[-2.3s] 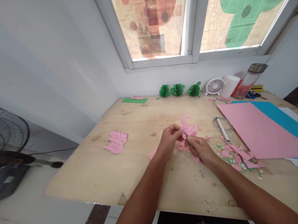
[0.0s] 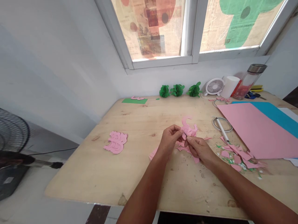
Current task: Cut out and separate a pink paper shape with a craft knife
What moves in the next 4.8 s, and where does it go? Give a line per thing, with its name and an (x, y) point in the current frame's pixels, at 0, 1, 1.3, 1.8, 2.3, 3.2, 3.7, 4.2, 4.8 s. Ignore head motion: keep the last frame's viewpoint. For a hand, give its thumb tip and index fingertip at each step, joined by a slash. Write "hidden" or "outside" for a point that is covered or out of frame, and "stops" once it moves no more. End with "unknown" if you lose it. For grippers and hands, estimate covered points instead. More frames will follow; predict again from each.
small black snip scissors: (188, 140) (188, 140) (188, 140) (188, 140) (188, 140) (188, 140) (188, 140) (194, 137) (196, 137)
right hand: (187, 137)/(186, 147) (187, 136)/(185, 146) (187, 137)/(186, 146) (187, 136)/(185, 146) (187, 137)/(186, 146) (187, 137)/(185, 146) (187, 137)/(186, 146) (189, 135)/(188, 141) (187, 138)/(190, 141)

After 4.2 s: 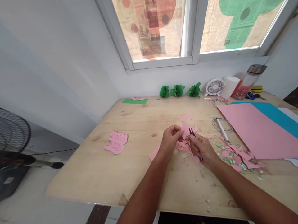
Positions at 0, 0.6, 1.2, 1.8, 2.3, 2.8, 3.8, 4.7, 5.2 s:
small black snip scissors: (194, 138) (196, 138) (202, 135) (198, 140) (194, 143) stops
right hand: (190, 136)/(188, 141) (188, 138)/(191, 141) (193, 134)/(195, 137) (195, 133)/(197, 142) (191, 135)/(188, 144) stops

